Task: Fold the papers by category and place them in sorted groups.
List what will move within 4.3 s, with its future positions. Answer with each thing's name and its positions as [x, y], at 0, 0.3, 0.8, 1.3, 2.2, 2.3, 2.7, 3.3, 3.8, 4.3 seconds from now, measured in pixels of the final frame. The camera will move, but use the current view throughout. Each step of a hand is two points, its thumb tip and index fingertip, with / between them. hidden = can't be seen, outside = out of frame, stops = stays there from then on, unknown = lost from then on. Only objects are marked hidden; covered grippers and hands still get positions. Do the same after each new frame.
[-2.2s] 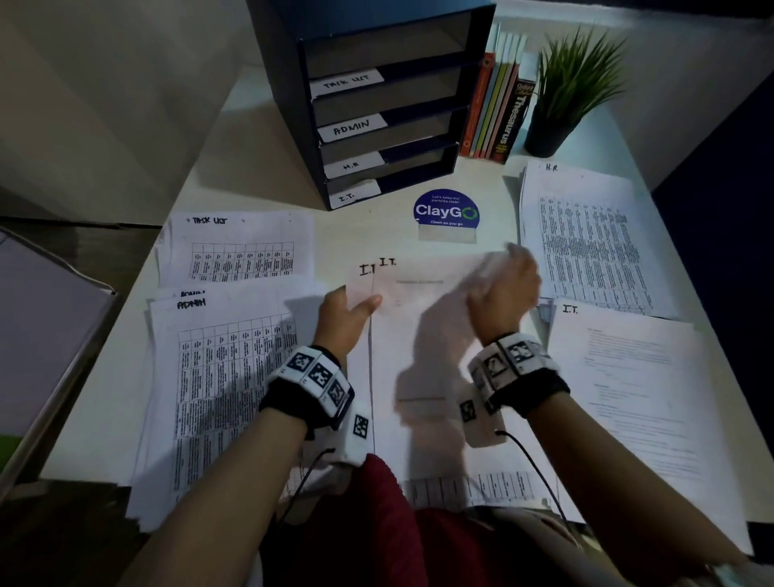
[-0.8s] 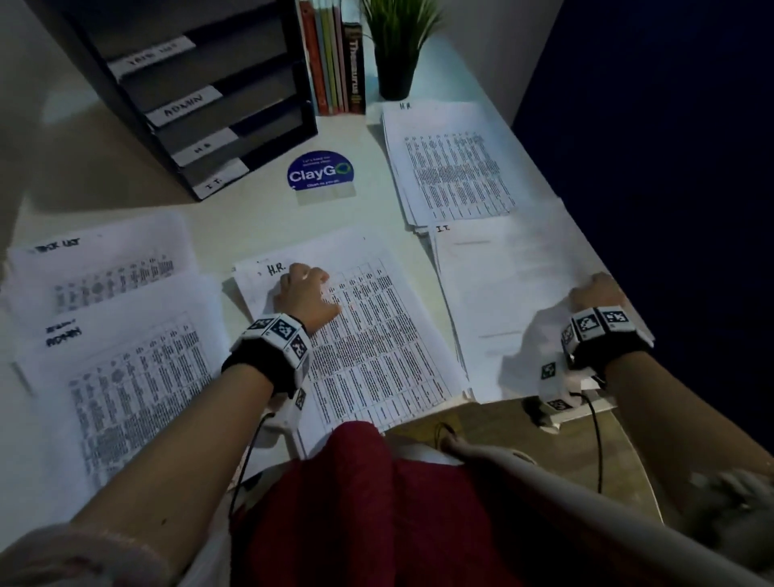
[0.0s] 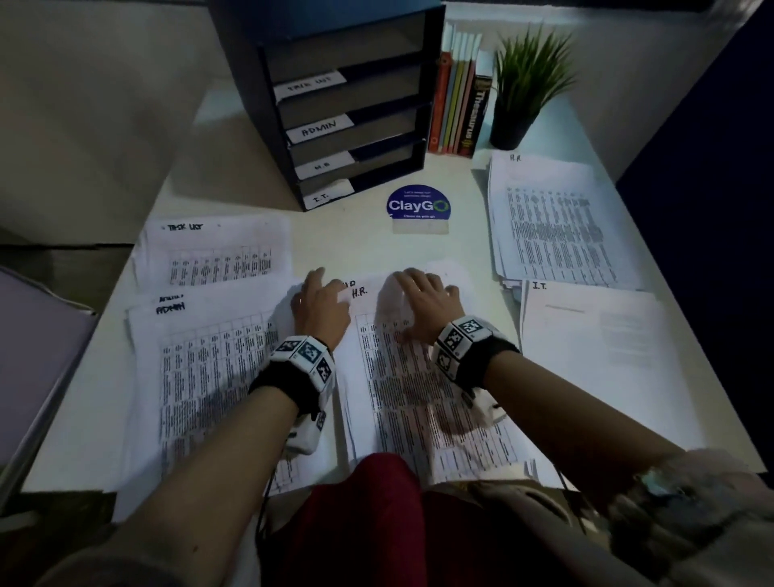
H.R. table sheets: [429, 375] [429, 375] [429, 375] [429, 375] [422, 378] [421, 378] [422, 381] [423, 376] [381, 226] [387, 241]
left hand: [343, 298]/[340, 283] [366, 293]/[360, 292] [341, 286]/[351, 280] [337, 286]/[324, 313] [335, 283]/[340, 278] [330, 290]/[331, 273] [362, 310]/[359, 312] [366, 287]/[357, 311] [324, 155]/[330, 181] [355, 144]/[360, 177]
right hand: [398, 336]/[395, 272] [398, 336]/[392, 278] [395, 331]/[381, 276] [392, 328]/[373, 284] [390, 348]/[381, 328] [396, 348]/[383, 329] [390, 344]/[384, 332] [398, 326]/[389, 317] [397, 301]/[380, 288] [376, 147]/[383, 141]

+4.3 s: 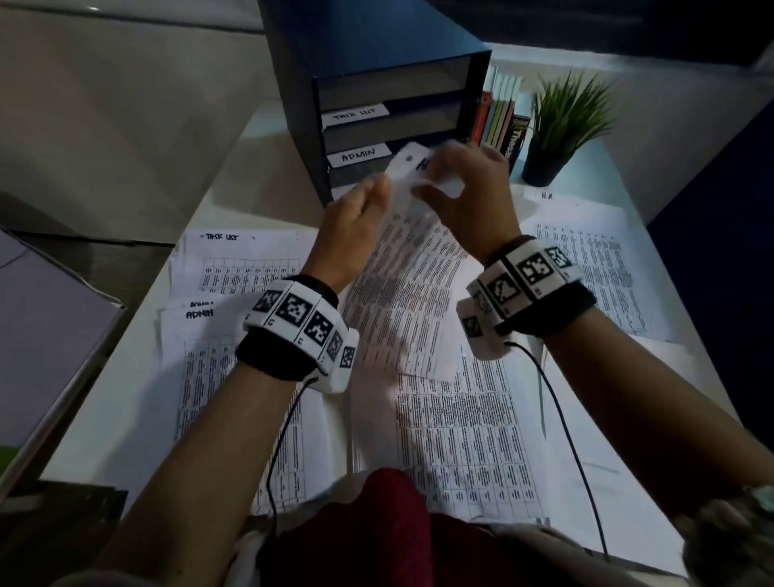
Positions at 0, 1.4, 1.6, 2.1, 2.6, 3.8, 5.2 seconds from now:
H.R. table sheets: [417, 272] [588, 261] [588, 257] [581, 261] stops
ADMIN table sheet: [453, 430] [453, 430] [453, 430] [451, 407] [446, 411] [272, 391] [247, 391]
lined I.T. sheets: hidden hidden hidden [380, 313] [380, 313] [380, 313] [443, 412]
left hand: [397, 179]/[398, 210] [379, 319]/[369, 296] [370, 306]/[373, 296] [368, 310]/[359, 322] [380, 297]/[367, 282] [191, 352]/[156, 370] [362, 333]/[378, 330]
right hand: [415, 182]/[422, 177] [600, 301]/[600, 305] [591, 297]/[596, 301] [408, 335]/[409, 307] [416, 301]/[408, 296] [327, 359]/[329, 363] [405, 342]/[400, 330]

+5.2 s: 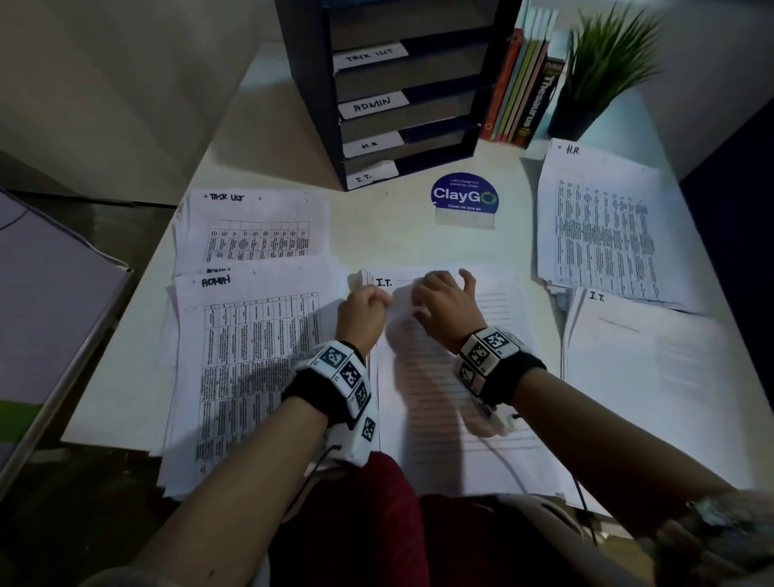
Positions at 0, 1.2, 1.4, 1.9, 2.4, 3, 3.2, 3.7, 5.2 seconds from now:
lined I.T. sheets: [460, 381] [481, 392] [477, 384] [465, 271] [656, 362] [666, 399] stops
H.R. table sheets: hidden [515, 412] [515, 412] [515, 412] [515, 412] [515, 412] [515, 412] [515, 412] [466, 371]
left hand: [377, 300]/[393, 298] [379, 284]/[386, 270] [420, 262]/[414, 263] [405, 239]/[406, 232] [466, 354]/[462, 307] [426, 318]/[380, 266] [420, 315]/[377, 273] [398, 282]/[395, 274] [386, 245]/[404, 293]
right hand: [421, 310]/[416, 297] [429, 334]/[432, 308] [446, 299]/[437, 291] [514, 266]/[523, 258] [708, 370]/[704, 360] [552, 329]/[565, 300] [444, 342]/[453, 293] [433, 341]/[431, 266] [435, 336]/[433, 326]

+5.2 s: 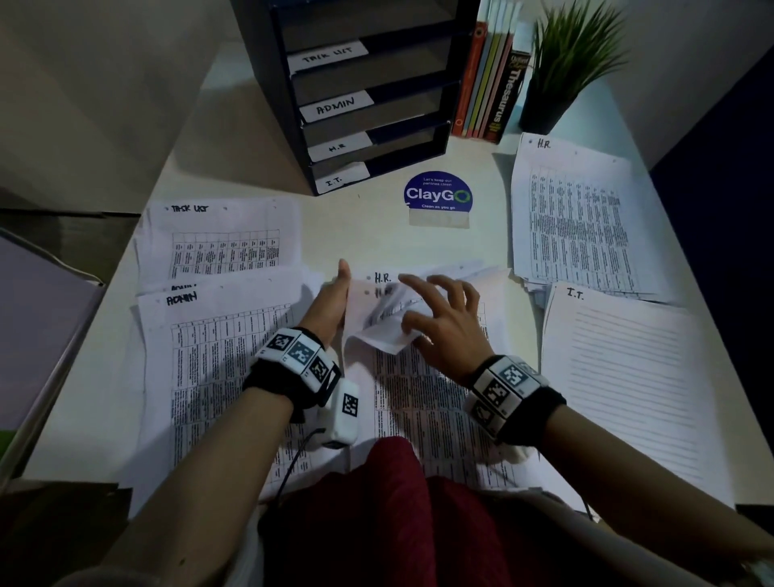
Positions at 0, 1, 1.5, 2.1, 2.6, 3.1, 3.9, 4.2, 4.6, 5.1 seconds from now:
H.R. table sheets: [435, 387] [435, 392] [439, 308] [418, 180] [603, 193] [585, 207] [582, 216] stops
left hand: [356, 253]/[379, 299] [390, 258]/[396, 282] [376, 264]/[376, 257] [368, 175]/[327, 194] [386, 286]/[367, 264] [364, 296]/[360, 260] [366, 295]/[364, 266] [370, 295]/[365, 306] [378, 268]/[390, 289] [368, 276]/[380, 284]
right hand: [412, 342]/[409, 333] [416, 307]/[407, 298] [527, 223]/[516, 250] [513, 267]/[511, 275] [598, 254]/[606, 248] [604, 242]/[598, 244] [414, 313]/[398, 264] [415, 307]/[404, 260] [404, 305]/[404, 250] [417, 307]/[406, 295]

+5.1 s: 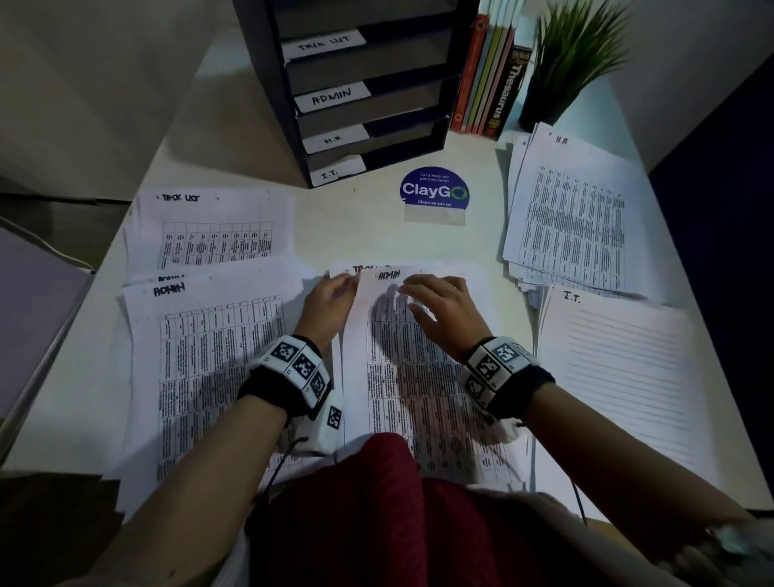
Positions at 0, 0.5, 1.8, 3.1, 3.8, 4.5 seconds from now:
ADMIN table sheet: [429, 381] [433, 377] [417, 373] [272, 366] [229, 370] [229, 370]
TASK LIST table sheets: [368, 269] [368, 269] [368, 269] [368, 269] [368, 269] [434, 387]
left hand: [360, 272]/[373, 281] [367, 284]/[359, 285] [380, 274]/[376, 267] [181, 341]/[134, 347] [272, 285]/[280, 285] [354, 274]/[354, 268]
right hand: [408, 304]/[398, 292] [409, 294]/[405, 250] [435, 269]/[420, 253] [344, 319]/[339, 316] [383, 278]/[387, 239] [425, 354]/[409, 325]

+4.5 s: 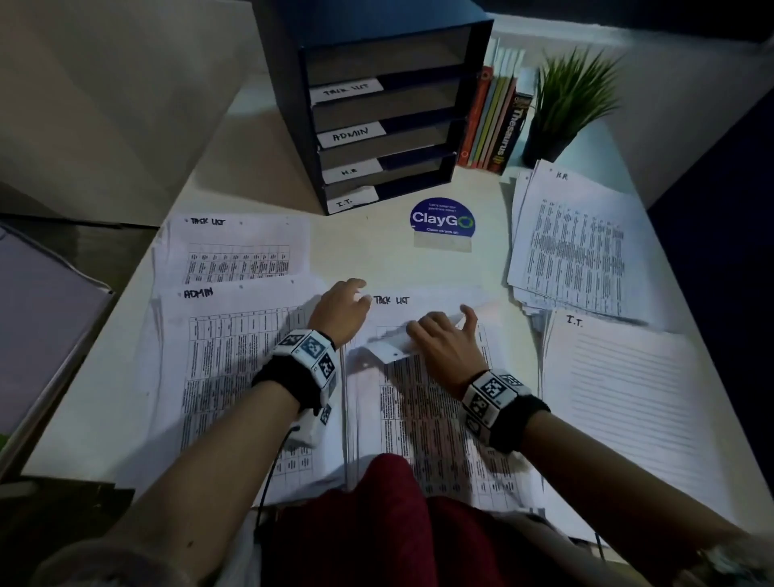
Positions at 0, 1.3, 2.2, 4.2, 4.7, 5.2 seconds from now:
ADMIN table sheet: [248, 381] [248, 381] [248, 381] [202, 394] [207, 381] [228, 369]
TASK LIST table sheets: [441, 405] [446, 397] [444, 404] [291, 189] [235, 251] [230, 246]
stack of ADMIN papers: hidden hidden hidden [201, 405] [203, 392] [221, 377]
left hand: [366, 294]/[365, 289] [378, 291]/[382, 312] [384, 309]/[374, 320] [155, 315]/[161, 313] [181, 301]/[193, 297] [240, 268]/[256, 259]
right hand: [433, 374]/[417, 345] [418, 320]/[416, 280] [411, 322]/[401, 298] [344, 247]/[333, 224] [288, 313]/[276, 311] [376, 285]/[383, 267]

